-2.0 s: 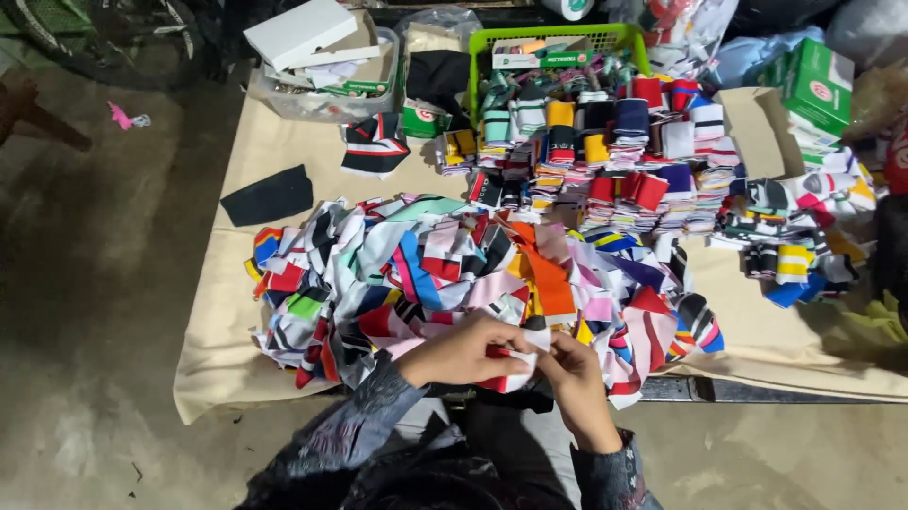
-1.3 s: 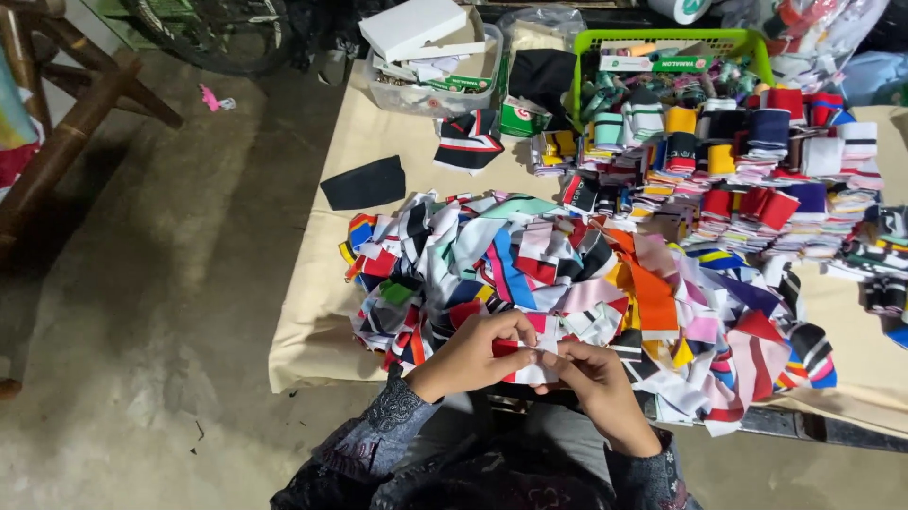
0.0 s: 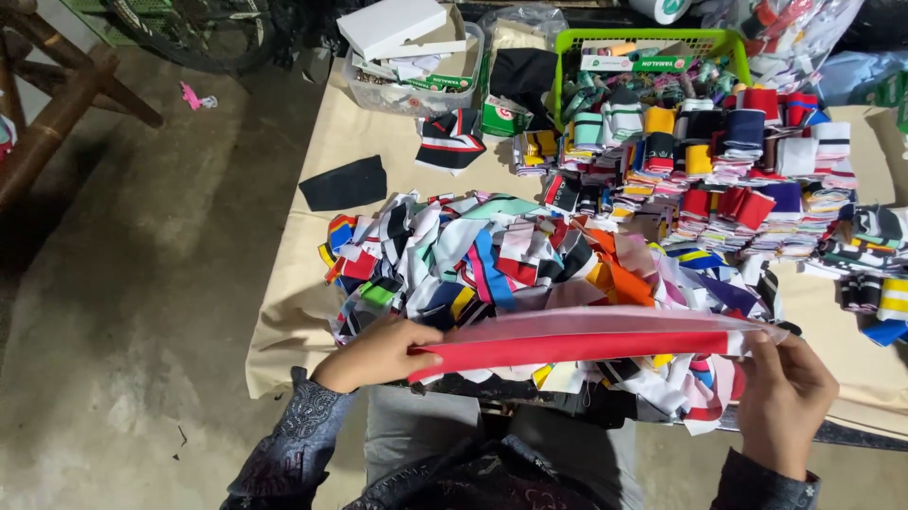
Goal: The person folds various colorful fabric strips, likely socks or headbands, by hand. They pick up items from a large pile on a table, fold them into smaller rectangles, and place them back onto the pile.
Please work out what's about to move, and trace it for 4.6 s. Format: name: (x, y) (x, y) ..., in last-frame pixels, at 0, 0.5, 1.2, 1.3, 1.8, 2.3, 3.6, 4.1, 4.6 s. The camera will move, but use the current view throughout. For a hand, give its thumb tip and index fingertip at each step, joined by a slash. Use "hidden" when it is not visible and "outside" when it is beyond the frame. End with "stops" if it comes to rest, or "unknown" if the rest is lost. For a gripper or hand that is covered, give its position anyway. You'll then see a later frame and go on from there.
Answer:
red and white fabric strips: (582, 341) (567, 316) (552, 308) (550, 306) (543, 308) (523, 334) (528, 346) (529, 419) (531, 405)
left hand: (439, 361)/(425, 370) (422, 303)/(415, 287) (402, 278)/(404, 280) (397, 275)/(403, 277) (387, 269)/(392, 273) (519, 347)/(521, 344) (538, 396)/(545, 381) (527, 393)/(536, 374) (511, 377)/(506, 369)
right hand: (756, 331)/(754, 335) (728, 343)/(728, 333) (716, 339)/(716, 338) (717, 340)/(715, 339) (701, 340)/(702, 337) (543, 355)/(539, 353) (571, 367)/(573, 403) (522, 412)/(522, 403) (530, 417)/(525, 409)

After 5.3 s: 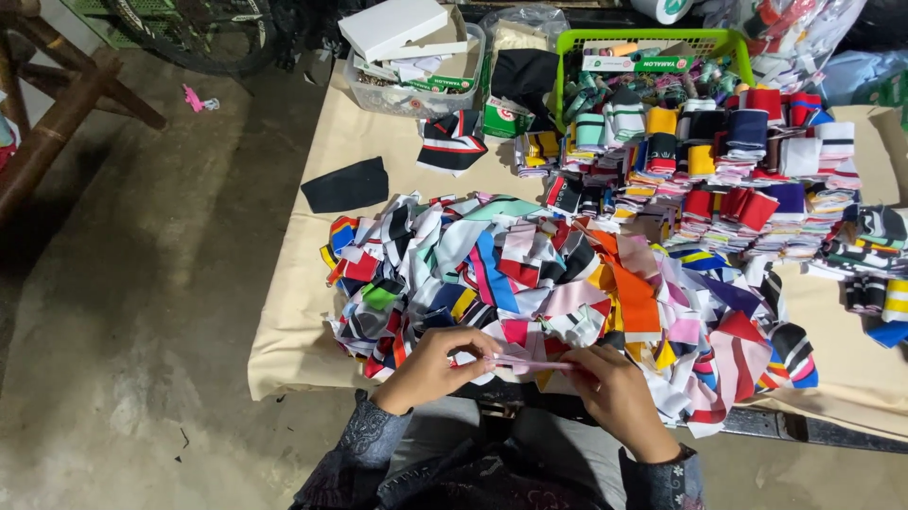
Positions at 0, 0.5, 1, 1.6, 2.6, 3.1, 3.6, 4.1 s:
red and white fabric strips: (535, 364) (536, 360) (546, 356) (513, 442) (532, 381) (502, 395) (502, 411) (504, 402)
left hand: (493, 366)/(498, 357) (479, 357)/(476, 352) (478, 351)/(477, 338) (451, 401)/(472, 397) (464, 400)/(494, 394) (509, 374)/(505, 391) (508, 398)/(521, 392) (504, 398)/(517, 393)
right hand: (568, 373)/(561, 357) (578, 372)/(570, 354) (607, 357)/(604, 358) (566, 475)/(544, 452) (595, 358)/(586, 357) (498, 410)/(493, 390) (514, 402)/(512, 391) (512, 412)/(529, 411)

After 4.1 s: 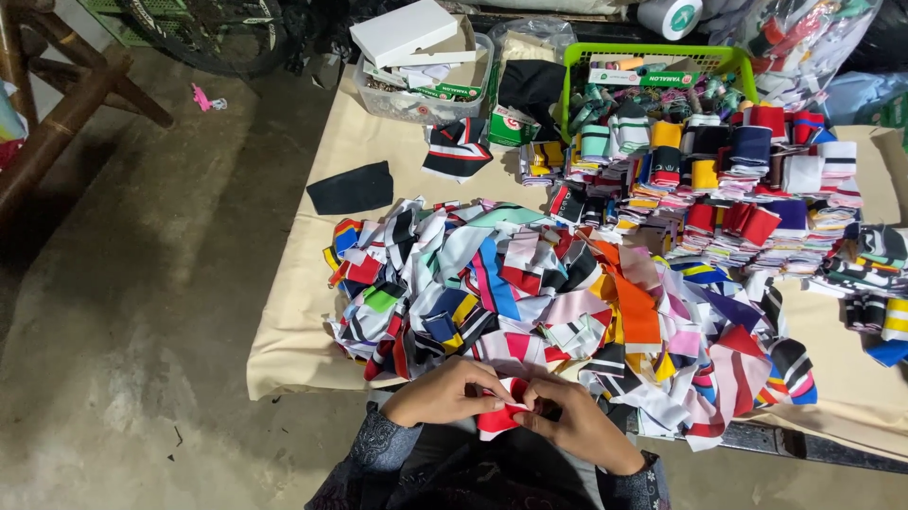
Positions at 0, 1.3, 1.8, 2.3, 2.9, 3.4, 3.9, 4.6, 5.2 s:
red and white fabric strips: (504, 409) (514, 389) (516, 386) (518, 397) (528, 387) (528, 393) (519, 389) (526, 387) (528, 390)
left hand: (504, 406)/(516, 401) (504, 382)/(508, 377) (504, 374)/(512, 367) (506, 379)/(514, 379) (509, 389)/(517, 361) (522, 394)/(512, 395) (519, 379)/(529, 364) stops
right hand: (511, 420)/(528, 419) (530, 386)/(529, 388) (529, 387)/(528, 355) (515, 400)/(515, 381) (534, 379)/(537, 359) (527, 386)/(526, 365) (530, 369)/(519, 352) (525, 376)/(519, 367) (529, 383)/(522, 372)

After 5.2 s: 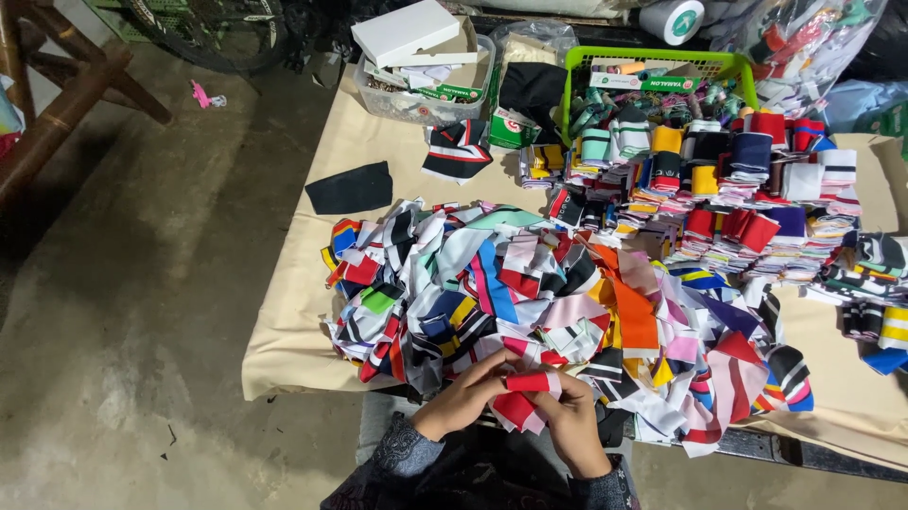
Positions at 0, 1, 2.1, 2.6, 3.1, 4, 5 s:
red and white fabric strips: (525, 394) (520, 397) (517, 376) (520, 374) (522, 366) (527, 362) (531, 362)
left hand: (513, 378)/(532, 369) (515, 390)/(523, 375) (517, 380)/(520, 365) (519, 377)/(520, 363) (521, 372)/(527, 352) (518, 363)/(525, 357) (516, 359)/(523, 353)
right hand: (526, 386)/(519, 375) (526, 388)/(509, 374) (517, 381)/(515, 370) (522, 379)/(520, 362) (533, 375)/(529, 350) (531, 367)/(533, 365) (535, 364)/(531, 359)

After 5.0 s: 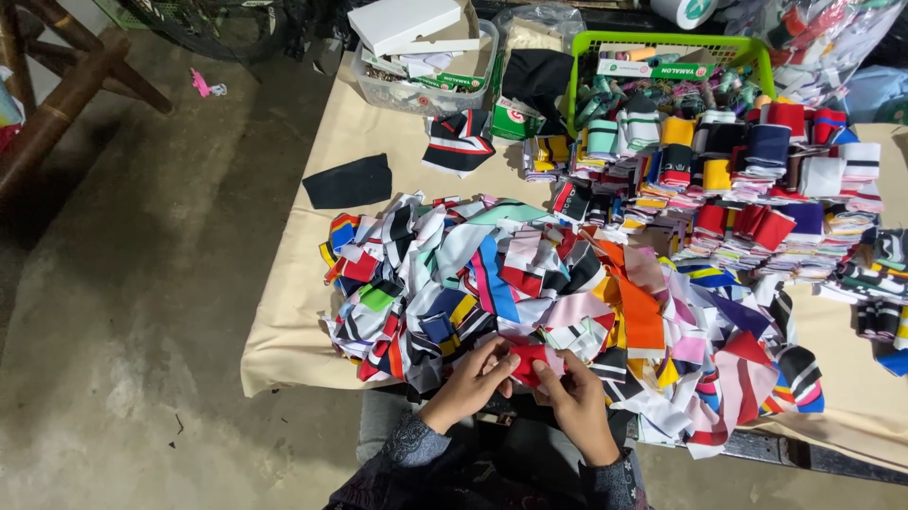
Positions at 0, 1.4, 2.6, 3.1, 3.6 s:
right hand: (537, 364)/(532, 359) (518, 378)/(517, 360) (518, 378)/(517, 357) (532, 368)/(532, 356) (528, 369)/(524, 354)

